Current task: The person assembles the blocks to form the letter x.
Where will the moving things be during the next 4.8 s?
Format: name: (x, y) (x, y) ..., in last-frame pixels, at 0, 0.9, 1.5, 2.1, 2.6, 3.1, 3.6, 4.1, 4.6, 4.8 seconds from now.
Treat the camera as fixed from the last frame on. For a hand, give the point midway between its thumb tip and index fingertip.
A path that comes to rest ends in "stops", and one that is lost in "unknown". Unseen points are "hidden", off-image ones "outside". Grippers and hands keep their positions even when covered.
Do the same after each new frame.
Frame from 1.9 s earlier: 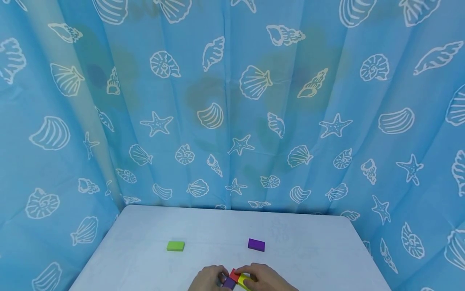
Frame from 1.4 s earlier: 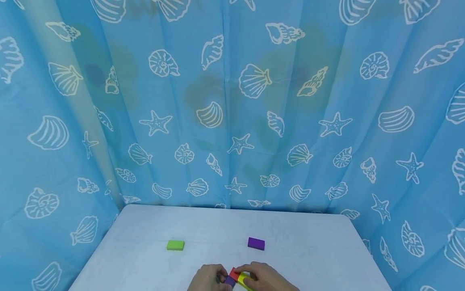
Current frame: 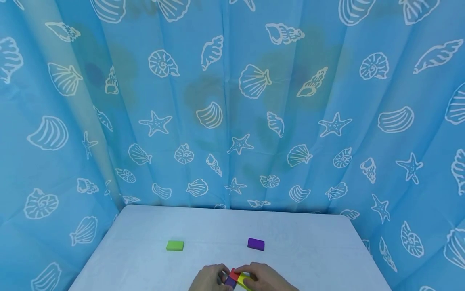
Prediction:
right hand: (242, 273) (241, 273) (241, 273) (241, 274) (242, 273) (241, 272) (241, 272) (241, 271) (243, 265) (243, 262)

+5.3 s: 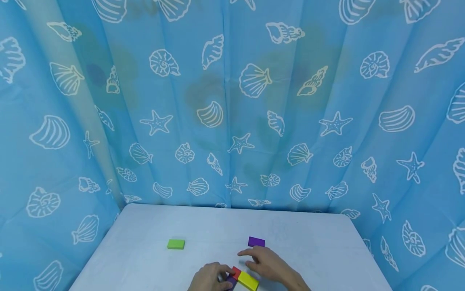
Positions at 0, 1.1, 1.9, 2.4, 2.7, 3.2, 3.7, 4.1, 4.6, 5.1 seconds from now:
right hand: (245, 257) (251, 243) (253, 237) (254, 238) (254, 239) stops

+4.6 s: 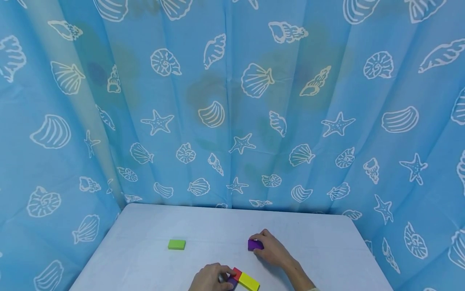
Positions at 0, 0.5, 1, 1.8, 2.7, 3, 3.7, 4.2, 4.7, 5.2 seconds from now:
purple rectangular block: (256, 245) (255, 246) (255, 247) (253, 250) (252, 252) (252, 253) (251, 256) (250, 260) (249, 262) (246, 262)
right hand: (254, 242) (253, 242) (253, 244) (251, 246) (252, 248) (251, 249) (250, 252) (250, 256) (249, 258) (246, 258)

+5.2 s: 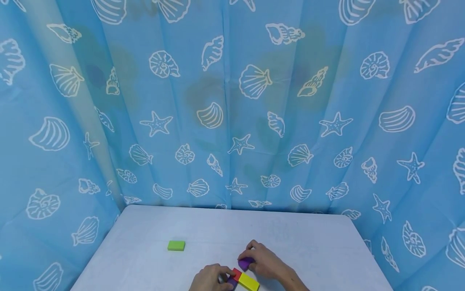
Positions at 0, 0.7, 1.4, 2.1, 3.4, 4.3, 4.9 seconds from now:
left hand: (237, 277) (237, 277) (237, 277) (237, 277) (237, 276) (238, 276) (229, 258)
right hand: (246, 258) (244, 260) (243, 261) (243, 262) (245, 269) stops

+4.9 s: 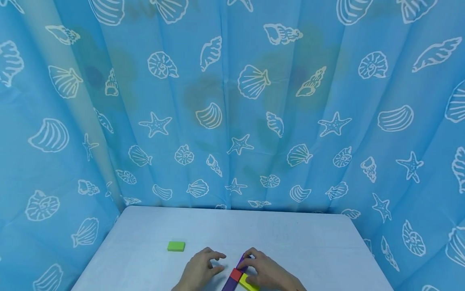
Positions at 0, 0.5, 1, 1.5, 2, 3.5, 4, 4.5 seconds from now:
left hand: (229, 258) (209, 248) (191, 244) (181, 242) (180, 244) (182, 246) (184, 246) (186, 248)

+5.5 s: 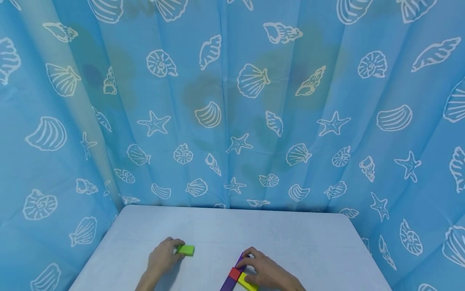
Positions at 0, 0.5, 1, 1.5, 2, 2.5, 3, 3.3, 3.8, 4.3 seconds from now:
lime green rectangular block: (186, 250) (188, 251) (191, 252) (193, 253) (196, 255) (198, 256) (201, 257) (203, 258) (205, 259) (208, 259)
left hand: (190, 248) (192, 249) (195, 249) (197, 250) (200, 252) (202, 253) (204, 254) (206, 254) (208, 255) (210, 256)

